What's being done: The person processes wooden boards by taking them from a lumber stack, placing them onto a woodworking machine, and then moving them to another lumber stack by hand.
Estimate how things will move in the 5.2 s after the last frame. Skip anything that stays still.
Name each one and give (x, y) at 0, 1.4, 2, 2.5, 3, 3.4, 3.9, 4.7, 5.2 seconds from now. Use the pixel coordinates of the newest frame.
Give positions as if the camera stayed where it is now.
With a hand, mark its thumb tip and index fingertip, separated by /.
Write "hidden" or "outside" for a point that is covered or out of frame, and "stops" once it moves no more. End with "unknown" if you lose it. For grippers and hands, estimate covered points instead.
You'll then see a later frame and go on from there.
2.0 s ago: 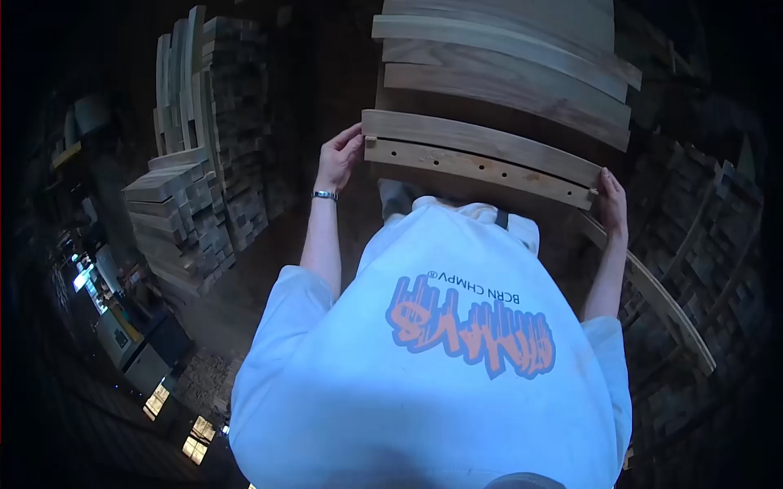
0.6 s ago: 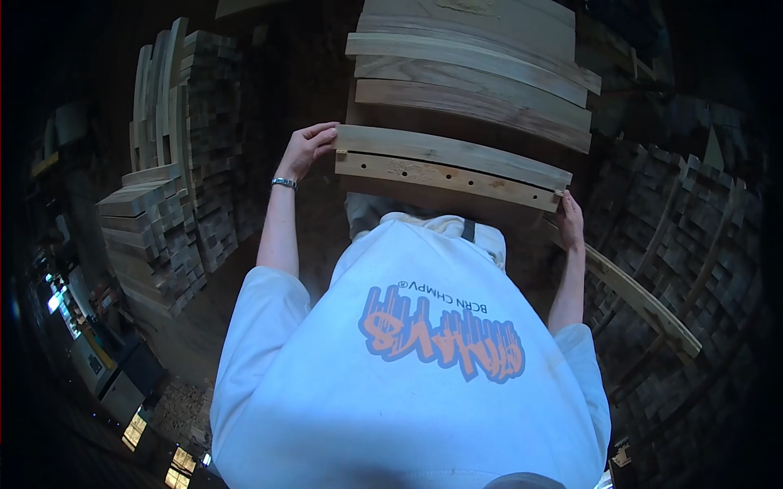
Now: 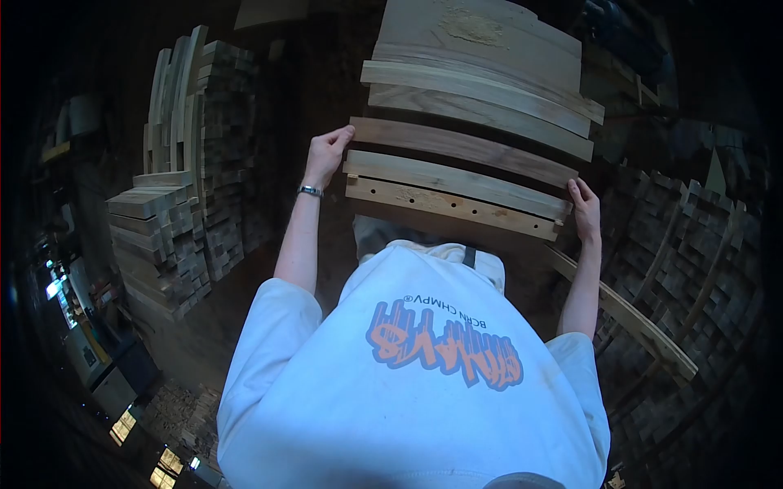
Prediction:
pale wooden board: (459, 181) (459, 181) (459, 181) (459, 181) (459, 181) (459, 181) (459, 181) (479, 83) outside
reddish-brown wooden board: (466, 144) (466, 155) (466, 155) (466, 155) (466, 155) (466, 155) (466, 155) (482, 62) outside
tan grained wooden board: (482, 108) (466, 134) (471, 131) (471, 131) (471, 131) (471, 131) (471, 131) (486, 43) outside
light cream wooden board: (480, 84) (480, 84) (478, 110) (473, 109) (475, 109) (475, 109) (475, 109) (488, 23) outside
brown streaked wooden board: (487, 66) (487, 66) (487, 66) (487, 66) (487, 79) (484, 87) (482, 89) (496, 3) outside
sliding wooden saw table with drilled fence: (471, 108) (471, 108) (471, 108) (471, 108) (471, 108) (471, 108) (471, 108) (490, 21) outside
left hand: (350, 129)/(350, 129) (349, 112)/(362, 114) (356, 97)/(357, 94) (353, 80)/(363, 86) (358, 63)/(362, 70) (358, 77)/(364, 82) (363, 81)/(364, 81) (500, 17)/outside outside
right hand: (570, 182)/(570, 175) (570, 157)/(564, 158) (575, 154)/(570, 149) (574, 145)/(566, 144) (585, 124)/(578, 123) (581, 137)/(574, 135) (568, 138)/(603, 144) (465, 82)/(486, 63) outside

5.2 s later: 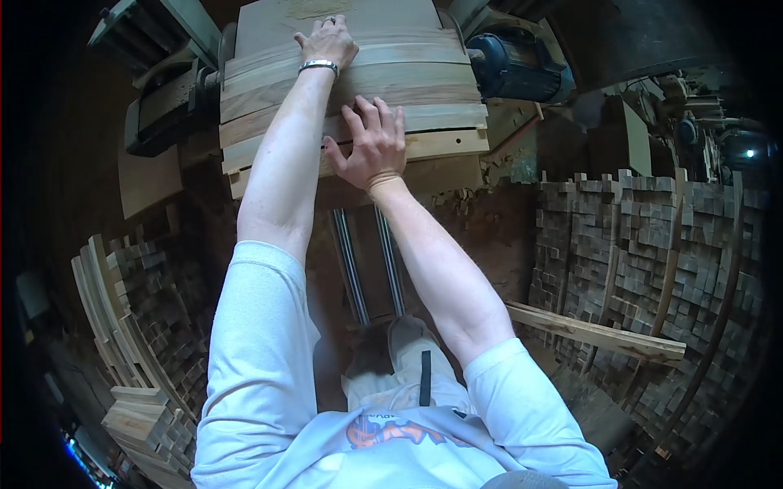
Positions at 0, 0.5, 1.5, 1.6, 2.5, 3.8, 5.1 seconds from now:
pale wooden board: (355, 123) (346, 85) (348, 112) (355, 151) (402, 360) (397, 379) (121, 423)
reddish-brown wooden board: (352, 98) (344, 64) (344, 89) (351, 125) (398, 336) (404, 362) hidden
tan grained wooden board: (350, 76) (342, 47) (340, 67) (347, 99) (392, 322) (327, 446) (159, 474)
light cream wooden board: (347, 56) (339, 29) (337, 47) (343, 77) (384, 304) (314, 438) (151, 464)
brown streaked wooden board: (346, 42) (337, 18) (334, 32) (341, 59) (379, 282) (306, 428) (146, 460)
sliding wooden saw table with drilled fence: (349, 61) (341, 35) (338, 53) (344, 81) (379, 301) (379, 301) hidden
left hand: (343, 38)/(337, 22) (335, 9)/outside (348, 27)/(341, 18) (356, 58)/(347, 46) (287, 354)/(278, 342) (324, 479)/(296, 417) outside/(180, 483)
right hand: (330, 140)/(350, 108) (324, 96)/(343, 66) (321, 130)/(354, 82) (327, 174)/(363, 120) (490, 279)/(505, 278) (411, 394)/(380, 360) (121, 428)/(108, 407)

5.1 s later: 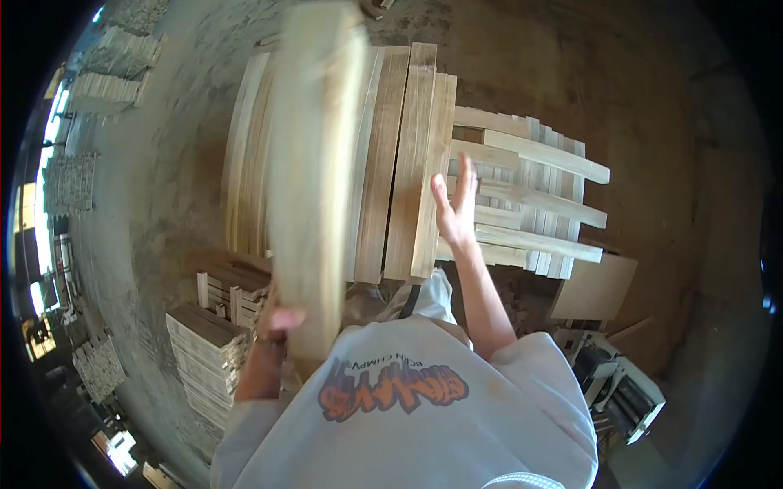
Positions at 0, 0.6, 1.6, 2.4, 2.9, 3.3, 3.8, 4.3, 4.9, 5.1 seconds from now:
tan grained wooden board: (308, 189) (432, 168) hidden hidden hidden hidden hidden hidden hidden hidden
pale grey wooden board: hidden hidden hidden hidden (195, 349) (195, 349) (217, 352) hidden hidden hidden
dark brown wooden board: hidden hidden hidden hidden (192, 339) (192, 339) (217, 348) hidden hidden hidden
grey-tan grained wooden board: hidden hidden hidden hidden (199, 320) (230, 331) (238, 334) hidden hidden hidden
yellowish wooden board: hidden hidden hidden hidden (201, 316) (228, 325) (245, 333) (260, 405) outside outside
left hand: (291, 315)/(298, 259) (448, 191)/(412, 150) outside (168, 371)/(162, 367) (207, 334)/(195, 336) (238, 354)/(225, 352) (254, 365)/(236, 363) (227, 426)/(213, 418) outside outside
right hand: (432, 180)/(468, 156) (478, 143)/(443, 136) (396, 124)/(409, 103) (225, 325)/(234, 328) (236, 320)/(244, 318) (245, 326)/(253, 325) (246, 327)/(250, 328) (282, 381)/(276, 362) outside/(403, 479) outside/(408, 467)

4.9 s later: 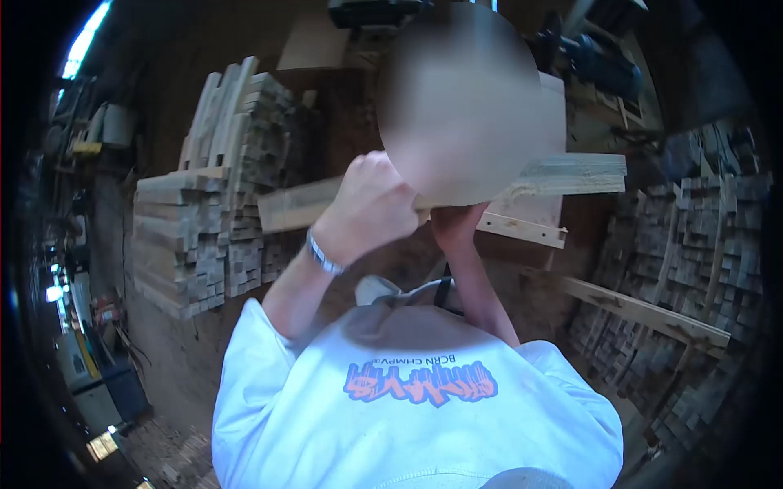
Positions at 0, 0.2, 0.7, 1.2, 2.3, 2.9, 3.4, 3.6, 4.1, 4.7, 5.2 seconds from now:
pale grey wooden board: hidden hidden (490, 185) (481, 181) (468, 197) stops
dark brown wooden board: hidden hidden (485, 165) (485, 165) (485, 165) (476, 163) (474, 179) stops
grey-tan grained wooden board: hidden hidden (485, 141) (485, 141) (485, 141) (485, 141) (485, 141) (485, 141) (478, 151) (477, 160) (477, 158)
knotty grey wooden board: hidden hidden (487, 135) (482, 116) (482, 116) (482, 116) (482, 116) (482, 116) (482, 116) (482, 116) (484, 127)
yellowish wooden board: (443, 193) (490, 145) (491, 114) (488, 99) stops
left hand: (417, 201)/(467, 143) (485, 144)/(532, 111) (511, 129)/(502, 102) (385, 167)/(382, 167) (373, 194)/(375, 192) (382, 151)/(383, 157) (377, 170)/(380, 171) (375, 167)/(382, 169) (385, 143)/(382, 144) (381, 148)/(387, 151) (389, 122)/(389, 124)
right hand: (490, 190)/(459, 162) (528, 183)/(495, 170) (508, 177)/(494, 187) (567, 201)/(578, 205) (573, 217)/(563, 219) (570, 187)/(569, 188) (566, 211)/(561, 207) (569, 207)/(561, 208) (568, 179)/(565, 179) (569, 184)/(562, 187) (569, 161)/(568, 163)

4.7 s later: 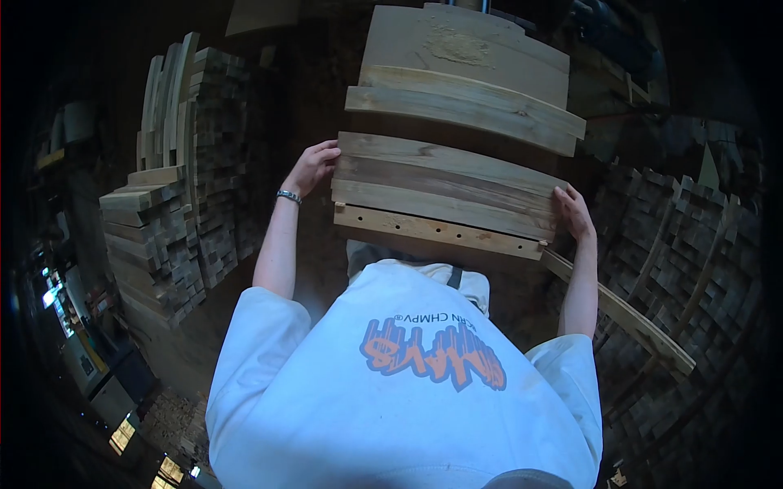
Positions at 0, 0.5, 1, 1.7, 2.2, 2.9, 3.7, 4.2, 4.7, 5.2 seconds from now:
pale grey wooden board: (443, 208) (443, 208) (443, 208) (443, 208) (443, 208) (443, 208) (443, 208) (449, 197) (471, 76) outside
dark brown wooden board: (447, 182) (447, 182) (447, 182) (447, 182) (447, 182) (447, 182) (447, 182) (454, 174) (474, 56) outside
grey-tan grained wooden board: (451, 159) (452, 157) (452, 157) (452, 157) (452, 157) (452, 157) (452, 157) (459, 150) (477, 36) outside
knotty grey wooden board: (464, 112) (463, 123) (459, 118) (451, 132) (456, 133) (456, 133) (456, 133) (463, 128) (478, 19) outside
yellowish wooden board: (472, 90) (472, 90) (472, 90) (472, 90) (472, 90) (464, 109) (461, 114) (468, 118) outside outside
sliding wooden saw table with drilled fence: (458, 120) (458, 120) (458, 120) (458, 120) (458, 120) (458, 120) (458, 120) (465, 109) (477, 18) outside
left hand: (336, 144)/(346, 141) (344, 110)/(347, 108) (335, 109)/(347, 104) (341, 128)/(345, 128) (335, 121)/(344, 120) (346, 102)/(348, 102) (349, 101)/(354, 102) (484, 121)/(482, 94) (496, 8)/outside outside
right hand: (560, 186)/(552, 184) (564, 160)/(562, 157) (564, 165)/(567, 158) (566, 163)/(559, 160) (572, 153)/(551, 159) (567, 151)/(559, 151) (476, 190)/(517, 160) (433, 203)/(460, 182) unknown

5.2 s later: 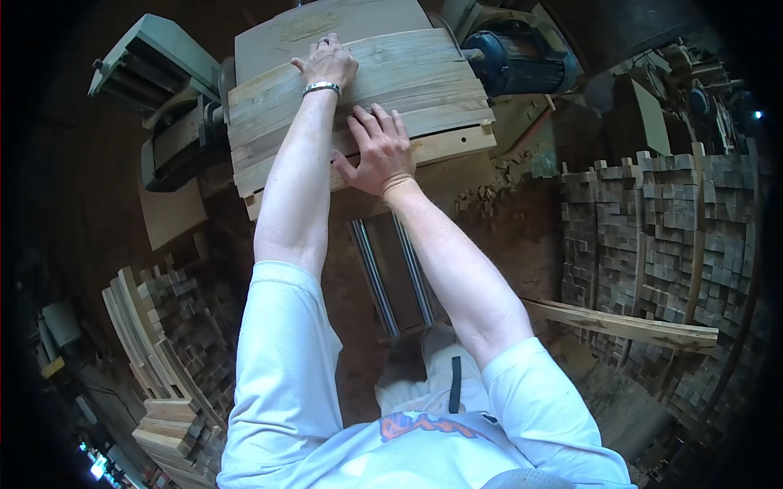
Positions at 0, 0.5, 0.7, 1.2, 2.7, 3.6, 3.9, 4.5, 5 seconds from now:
pale grey wooden board: (365, 133) (358, 86) (354, 73) (348, 75) (430, 391) (251, 423) (159, 436) (163, 408) (133, 451)
dark brown wooden board: (361, 111) (355, 69) (350, 58) (342, 57) (424, 364) (264, 410) (169, 431) hidden hidden
grey-tan grained wooden board: (356, 89) (352, 52) (346, 42) (337, 41) (411, 323) outside outside outside (131, 434)
knotty grey wooden board: (351, 68) (348, 37) (342, 27) (334, 27) (398, 301) outside outside (246, 484) (127, 430)
yellowish wooden board: (346, 51) (344, 23) (338, 14) (330, 15) (387, 272) outside outside (244, 467) hidden
sliding wooden saw table with drilled fence: (349, 71) (346, 42) (340, 33) (333, 33) (380, 271) (380, 271) (380, 271) hidden hidden
left hand: (344, 48)/(331, 39) (335, 18)/(322, 11) (330, 10)/(318, 5) (333, 13)/(320, 5) (402, 342)/(408, 278) outside outside outside/(277, 488) (125, 446)/(130, 438)
right hand: (337, 151)/(354, 116) (320, 107)/(341, 66) (313, 94)/(338, 50) (314, 101)/(336, 54) (432, 380)/(440, 352) (273, 431)/(268, 394) (147, 430)/(152, 420) (157, 413)/(163, 396) (109, 435)/(127, 432)

